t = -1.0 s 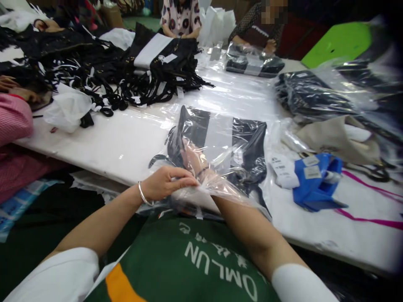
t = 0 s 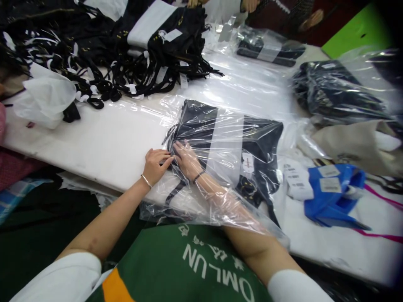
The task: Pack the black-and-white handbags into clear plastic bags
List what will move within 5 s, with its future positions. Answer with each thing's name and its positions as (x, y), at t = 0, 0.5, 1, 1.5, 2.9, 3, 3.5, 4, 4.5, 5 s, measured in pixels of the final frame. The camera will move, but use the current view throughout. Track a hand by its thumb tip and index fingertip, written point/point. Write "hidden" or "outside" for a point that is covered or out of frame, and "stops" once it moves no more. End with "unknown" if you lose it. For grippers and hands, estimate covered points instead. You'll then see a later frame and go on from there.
clear plastic bag: (219, 165) (211, 167) (219, 169) (218, 168) (216, 174) (217, 172) (218, 177) (219, 176) (212, 172) (217, 172)
white barcode label sheet: (297, 181) (297, 181) (297, 181) (297, 181) (297, 181) (297, 181) (297, 181) (297, 181) (297, 181) (301, 173)
left hand: (172, 158)/(171, 159) (169, 159)/(164, 158) (177, 150)/(177, 147) (184, 129)/(185, 120) (191, 156)/(189, 142) (192, 156)/(189, 142) (186, 157)/(184, 146) (209, 123)/(205, 110) (204, 126)/(199, 114) (208, 123)/(201, 112)
right hand: (174, 155)/(172, 145) (172, 156)/(170, 152) (170, 155)/(173, 143) (172, 155)/(173, 144) (234, 169)/(244, 155) (234, 171)/(245, 157) (237, 176)/(244, 162) (253, 139)/(264, 125) (242, 135)/(253, 127) (299, 176)/(317, 169)

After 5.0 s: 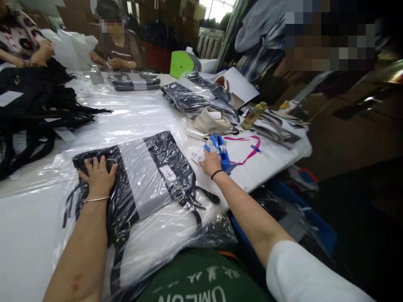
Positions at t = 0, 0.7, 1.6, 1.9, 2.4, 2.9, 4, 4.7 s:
white barcode label sheet: (200, 156) (126, 161) (133, 171) (133, 172) (134, 171) (92, 163) (84, 164) (170, 153)
left hand: (115, 164)/(103, 157) (128, 162)/(133, 159) (134, 167)/(130, 168) (135, 167)/(131, 168) (135, 166)/(132, 168) (87, 161)/(87, 163) (72, 169)/(75, 169) (109, 157)/(112, 161)
right hand: (200, 159)/(203, 149) (133, 170)/(134, 153) (136, 175)/(137, 169) (137, 175)/(140, 172) (139, 172)/(141, 170) (129, 154)/(133, 154) (104, 180)/(99, 171) (170, 149)/(171, 149)

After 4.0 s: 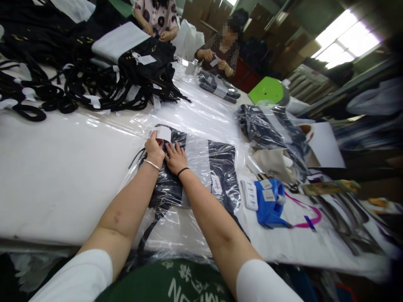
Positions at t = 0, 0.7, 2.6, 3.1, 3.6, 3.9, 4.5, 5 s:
black handbag with white paper band: (196, 172) (196, 172) hidden (204, 170) (198, 159) (208, 163) stops
clear plastic bag: (191, 193) (191, 193) hidden (200, 197) (192, 184) (196, 185) (197, 193) (207, 199)
white barcode label sheet: (162, 133) (233, 169) (252, 194) stops
left hand: (154, 132)/(156, 134) (191, 142)/(188, 146) unknown
right hand: (166, 154)/(165, 144) (241, 167)/(236, 167) unknown

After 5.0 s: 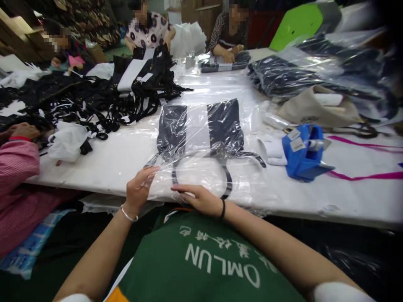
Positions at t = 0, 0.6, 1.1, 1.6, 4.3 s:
clear plastic bag: (200, 151) (201, 148) (200, 149) (201, 151) (189, 147)
left hand: (151, 177)/(157, 170) (140, 196)/(142, 182) (148, 194)/(153, 184) (143, 198)/(151, 186) (207, 183)/(214, 178)
right hand: (179, 194)/(169, 188) (174, 152)/(172, 144) (211, 201)/(209, 185) (202, 204)/(195, 196) (162, 158)/(159, 155)

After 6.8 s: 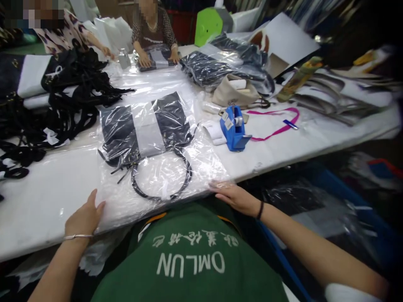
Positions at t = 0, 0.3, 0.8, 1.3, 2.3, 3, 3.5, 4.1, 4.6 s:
clear plastic bag: (154, 153) (154, 152) (146, 153) (148, 147) (150, 146) stops
left hand: (107, 196)/(97, 189) (172, 186)/(175, 175) (179, 194)/(188, 185) (124, 218)/(130, 207) (126, 173)/(125, 167) (157, 154)/(152, 154) (152, 152)/(150, 157) stops
right hand: (219, 192)/(211, 187) (224, 169)/(229, 170) (191, 153)/(190, 161) (143, 163)/(146, 152) (134, 167)/(133, 160) (145, 163)/(141, 165) unknown

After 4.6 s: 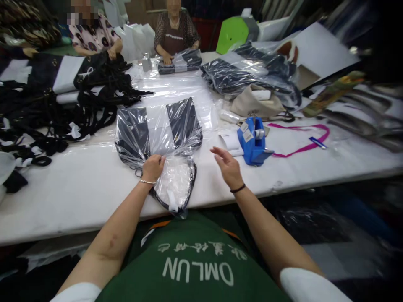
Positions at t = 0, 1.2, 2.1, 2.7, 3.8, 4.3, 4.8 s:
black handbag with white paper band: (159, 130) (159, 130) (159, 130) (159, 130) (158, 132) (155, 134) (147, 151)
clear plastic bag: (164, 148) (160, 152) (160, 149) (162, 148) (161, 151) (153, 151) (139, 160)
strip of clear tape: hidden (268, 154) (171, 156) (170, 159) hidden hidden hidden
left hand: (164, 159)/(161, 165) (164, 160)/(160, 164) (165, 161)/(163, 165) (166, 161)/(163, 165) (156, 161)/(156, 157) (153, 213)/(165, 203) (143, 185)/(144, 170)
right hand: (217, 157)/(214, 149) (269, 153)/(277, 144) (175, 165)/(173, 149) (172, 160)/(176, 159) (195, 161)/(196, 151) (183, 167)/(181, 165) (205, 157)/(205, 151)

